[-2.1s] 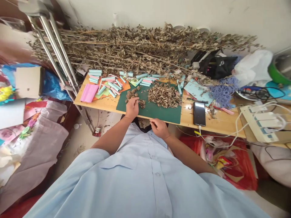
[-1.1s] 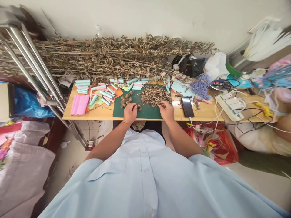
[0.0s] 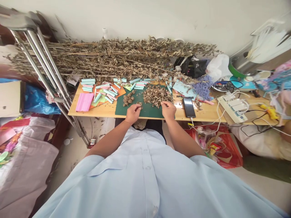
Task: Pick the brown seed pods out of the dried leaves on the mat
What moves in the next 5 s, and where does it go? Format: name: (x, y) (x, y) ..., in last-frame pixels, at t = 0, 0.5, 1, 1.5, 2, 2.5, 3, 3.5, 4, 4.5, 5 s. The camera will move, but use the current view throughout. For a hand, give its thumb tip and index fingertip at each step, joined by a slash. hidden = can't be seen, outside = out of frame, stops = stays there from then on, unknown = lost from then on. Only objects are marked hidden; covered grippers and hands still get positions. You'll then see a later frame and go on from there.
right hand: (163, 103)/(162, 102) (156, 106)/(154, 103) (158, 105)/(157, 103) (160, 102)/(161, 101) (164, 102)/(165, 102) (164, 107)/(164, 104) (165, 105)/(167, 105) (145, 109)/(146, 108) (142, 109)/(142, 108) (145, 105)/(145, 104) (141, 107)/(143, 103)

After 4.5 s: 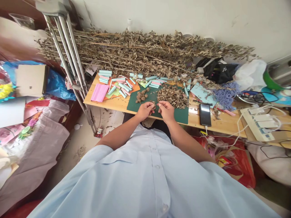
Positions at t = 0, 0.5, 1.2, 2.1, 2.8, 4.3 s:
right hand: (159, 104)/(158, 103) (154, 106)/(156, 102) (155, 104)/(156, 99) (153, 105)/(152, 99) (153, 104)/(153, 98) (156, 103)/(153, 96)

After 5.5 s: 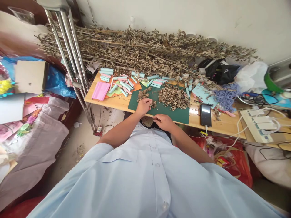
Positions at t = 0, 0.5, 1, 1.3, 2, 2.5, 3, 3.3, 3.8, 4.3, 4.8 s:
right hand: (155, 120)/(152, 119) (155, 110)/(154, 110) (154, 105)/(154, 103) (155, 105)/(154, 102) (154, 104)/(153, 102) (156, 103)/(155, 99) (155, 104)/(154, 100) (156, 102)/(156, 99) (156, 103)/(156, 100) stops

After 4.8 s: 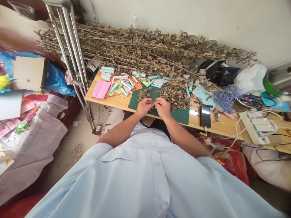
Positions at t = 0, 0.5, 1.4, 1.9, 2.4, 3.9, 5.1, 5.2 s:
left hand: (154, 104)/(152, 101) (152, 104)/(151, 100) (151, 101)/(151, 103) (151, 100)/(150, 103) (152, 100)/(151, 103) (156, 98)/(158, 99) (155, 107)/(156, 106) (156, 106)/(156, 106)
right hand: (154, 103)/(155, 100) (156, 102)/(158, 100) (155, 104)/(156, 101) (155, 102)/(157, 99) (154, 102)/(154, 98) (158, 124)/(154, 121) (164, 110)/(164, 105) (163, 110)/(162, 105)

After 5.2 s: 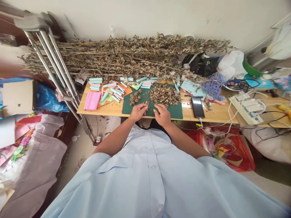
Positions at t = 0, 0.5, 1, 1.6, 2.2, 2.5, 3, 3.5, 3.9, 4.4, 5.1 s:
left hand: (148, 107)/(149, 107) (147, 106)/(146, 109) (146, 105)/(146, 109) (146, 108)/(147, 109) (146, 108)/(146, 111) (146, 108)/(145, 110) (145, 106)/(145, 108) (149, 124)/(148, 125) (147, 106)/(147, 105) (146, 106)/(145, 108) (145, 104)/(146, 104)
right hand: (155, 110)/(154, 105) (149, 113)/(146, 109) (151, 111)/(148, 109) (147, 108)/(147, 108) (149, 109)/(148, 109) (150, 108)/(149, 108) (151, 107)/(150, 107) (151, 108)/(150, 108) (147, 105)/(146, 104) stops

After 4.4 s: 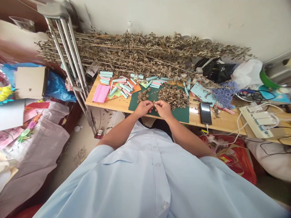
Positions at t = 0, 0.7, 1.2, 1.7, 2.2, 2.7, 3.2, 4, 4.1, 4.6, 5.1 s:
right hand: (155, 104)/(154, 105) (155, 103)/(155, 103) (156, 103)/(155, 103) (154, 103)/(154, 100) (156, 102)/(156, 100) (154, 103)/(155, 100) (155, 102)/(156, 100) (157, 103)/(156, 97) (156, 103)/(156, 98) (155, 102)/(155, 99) (157, 105)/(158, 101)

